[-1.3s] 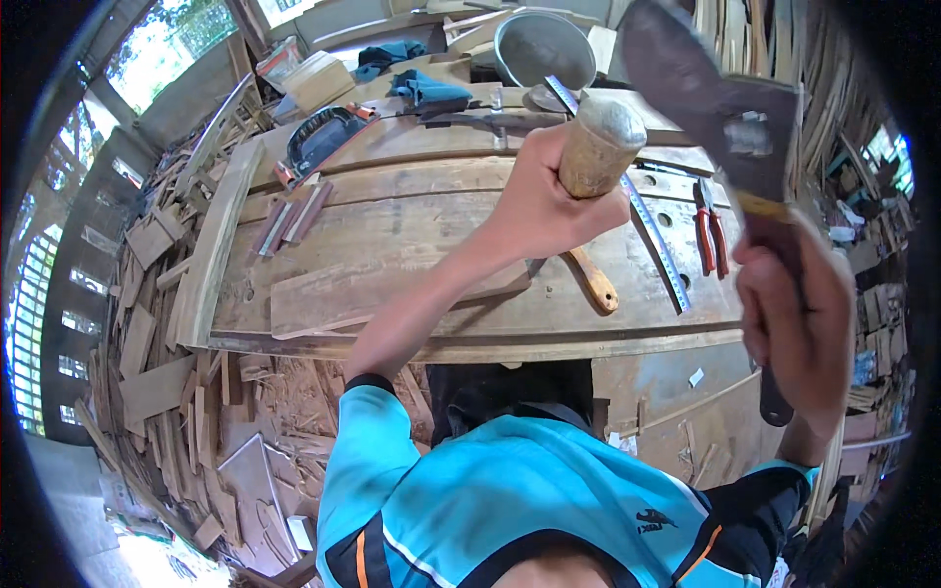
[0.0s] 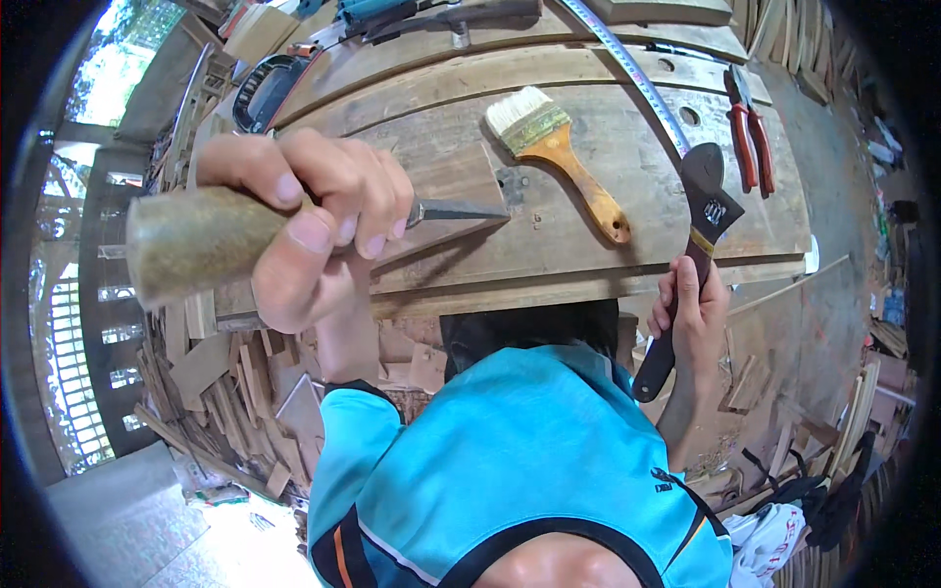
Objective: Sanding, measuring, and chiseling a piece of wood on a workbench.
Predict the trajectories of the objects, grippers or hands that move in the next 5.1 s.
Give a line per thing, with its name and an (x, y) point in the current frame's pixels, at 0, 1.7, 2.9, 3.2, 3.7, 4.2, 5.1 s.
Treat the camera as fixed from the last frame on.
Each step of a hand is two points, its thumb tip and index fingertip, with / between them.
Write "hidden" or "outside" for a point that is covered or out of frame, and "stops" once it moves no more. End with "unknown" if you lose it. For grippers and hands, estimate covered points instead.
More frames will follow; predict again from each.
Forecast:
wooden-handled chisel: (301, 232) (383, 79) (517, 76) (467, 94) (301, 160) (413, 72) (624, 63)
black adjustable wrench: (697, 257) (692, 259) hidden (862, 215) (758, 252) stops
left hand: (302, 233)/(284, 188) (427, 52)/(419, 15) (594, 123)/(572, 77) (552, 123)/(515, 99) (291, 154)/(308, 85) outside (699, 62)/outside

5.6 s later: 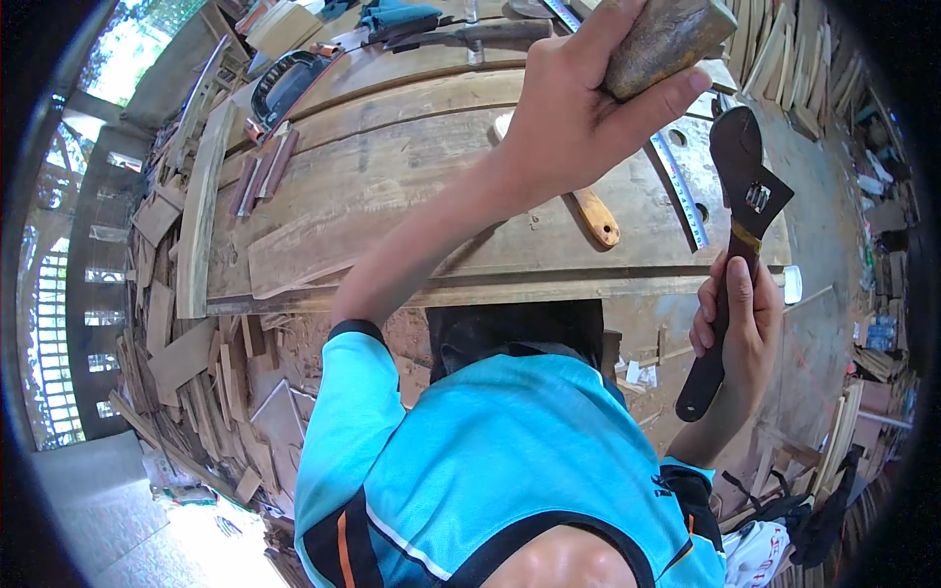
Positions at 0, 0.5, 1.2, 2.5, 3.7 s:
wooden-handled chisel: (625, 76) (640, 82) (640, 90) (637, 98) (426, 69)
black adjustable wrench: (743, 250) (749, 253) (858, 226) (870, 275) (691, 293)
left hand: (681, 82)/outside (700, 86)/(732, 8) (707, 123)/(676, 14) (696, 129)/(666, 38) outside
right hand: (740, 259)/(716, 274) (746, 263)/(722, 278) (861, 244)/(823, 243) (858, 163)/(827, 200) (686, 296)/(669, 308)

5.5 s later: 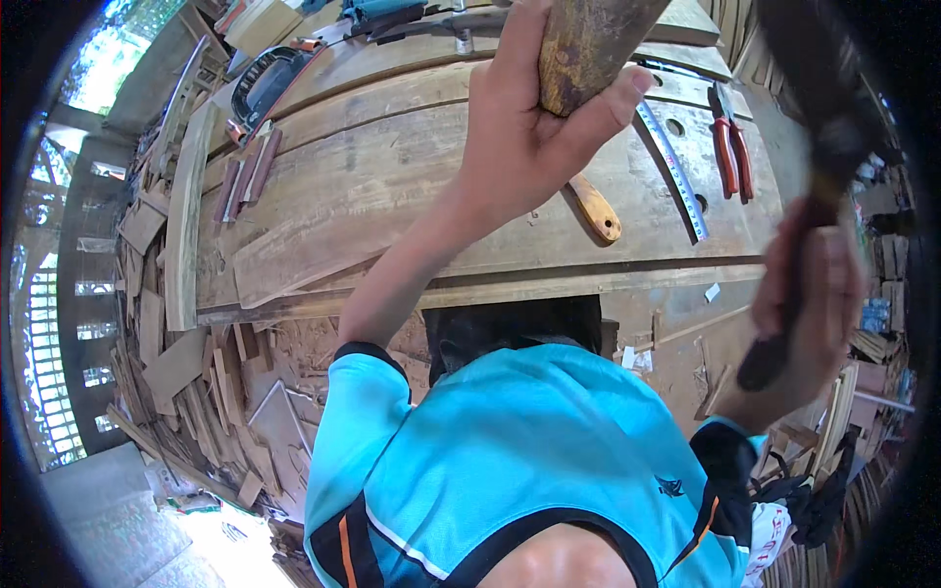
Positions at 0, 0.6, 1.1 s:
black adjustable wrench: (823, 191) (844, 110) (880, 278)
left hand: (632, 77)/(588, 9) (625, 97)/(572, 14) (630, 115)/(580, 21)
right hand: (816, 224)/(778, 217) (891, 283)/(869, 272) (883, 146)/(844, 172)

